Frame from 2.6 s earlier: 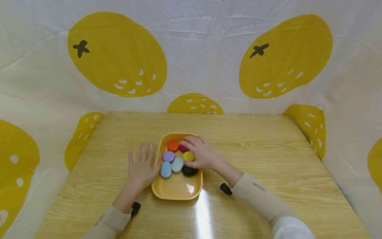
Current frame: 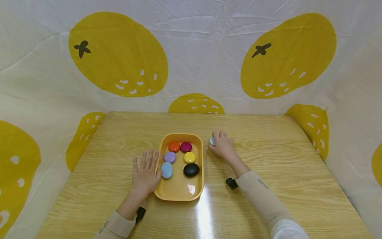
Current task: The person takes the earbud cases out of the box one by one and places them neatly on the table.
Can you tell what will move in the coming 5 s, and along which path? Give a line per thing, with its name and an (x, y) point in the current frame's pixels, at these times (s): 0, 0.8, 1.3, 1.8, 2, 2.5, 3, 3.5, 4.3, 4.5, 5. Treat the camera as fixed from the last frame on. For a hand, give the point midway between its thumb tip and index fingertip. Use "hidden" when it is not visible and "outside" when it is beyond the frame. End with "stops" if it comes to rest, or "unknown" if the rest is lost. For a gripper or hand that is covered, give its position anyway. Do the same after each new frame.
black oval earbud case: (191, 170) (191, 170) (191, 170) (191, 170) (191, 170) (188, 172) (188, 172) (194, 154) (230, 143) stops
right hand: (210, 141) (210, 141) (189, 146) (182, 169) (182, 172) (184, 174) (184, 175) (189, 157) (227, 145) stops

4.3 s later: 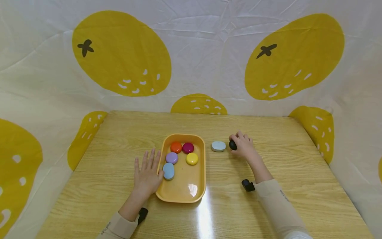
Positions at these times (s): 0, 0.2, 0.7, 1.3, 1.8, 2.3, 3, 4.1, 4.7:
yellow round earbud case: (192, 159) (192, 159) (192, 159) (192, 159) (192, 159) (188, 160) (187, 159) (239, 139) (249, 146)
right hand: (230, 146) (231, 148) (230, 147) (207, 142) (189, 154) (185, 160) (185, 161) (236, 138) (247, 147)

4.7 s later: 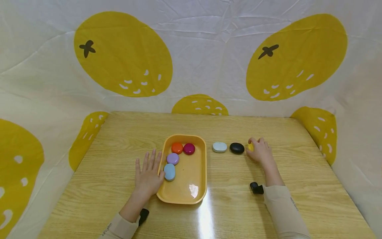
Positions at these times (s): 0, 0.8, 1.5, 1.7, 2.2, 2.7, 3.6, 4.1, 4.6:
light blue oval earbud case: (169, 172) (169, 172) (169, 172) (169, 172) (170, 173) (170, 174) (200, 148) (244, 135) (267, 143)
right hand: (249, 148) (245, 145) (191, 155) (180, 164) (169, 174) (168, 176) (198, 151) (243, 136) (266, 145)

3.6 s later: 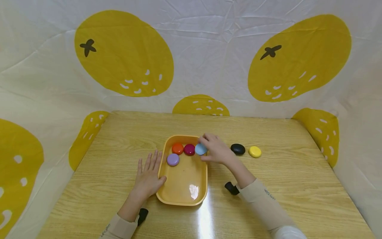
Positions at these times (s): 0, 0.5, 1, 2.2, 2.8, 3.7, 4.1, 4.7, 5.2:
light blue oval earbud case: (201, 149) (245, 136) (268, 145) (269, 152) stops
lavender round earbud case: (173, 160) (173, 160) (173, 160) (173, 160) (173, 160) (172, 160) (171, 159) (177, 159) (205, 148)
right hand: (199, 152) (244, 137) (267, 146) (268, 152) (224, 140) (170, 164) (168, 165) (172, 162) (201, 152)

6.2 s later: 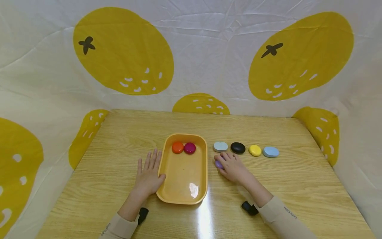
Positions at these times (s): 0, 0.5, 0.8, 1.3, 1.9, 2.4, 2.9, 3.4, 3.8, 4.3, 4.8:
magenta round earbud case: (189, 148) (189, 148) (189, 148) (189, 148) (186, 150) (185, 151) (186, 151) (187, 151) (200, 146) (226, 147) (237, 159)
right hand: (216, 165) (215, 162) (207, 150) (188, 148) (184, 150) (184, 151) (186, 152) (185, 152) (198, 147) (223, 149) (235, 160)

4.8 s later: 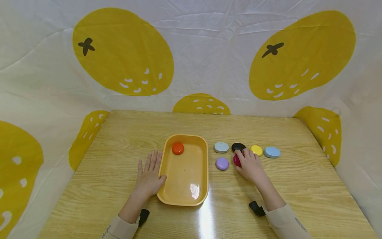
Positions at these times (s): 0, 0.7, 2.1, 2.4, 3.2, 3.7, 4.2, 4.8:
orange round earbud case: (178, 148) (178, 148) (178, 148) (176, 149) (178, 149) (182, 156) (209, 149) (249, 156)
right hand: (236, 160) (236, 164) (178, 151) (173, 153) (173, 155) (179, 159) (204, 151) (245, 157)

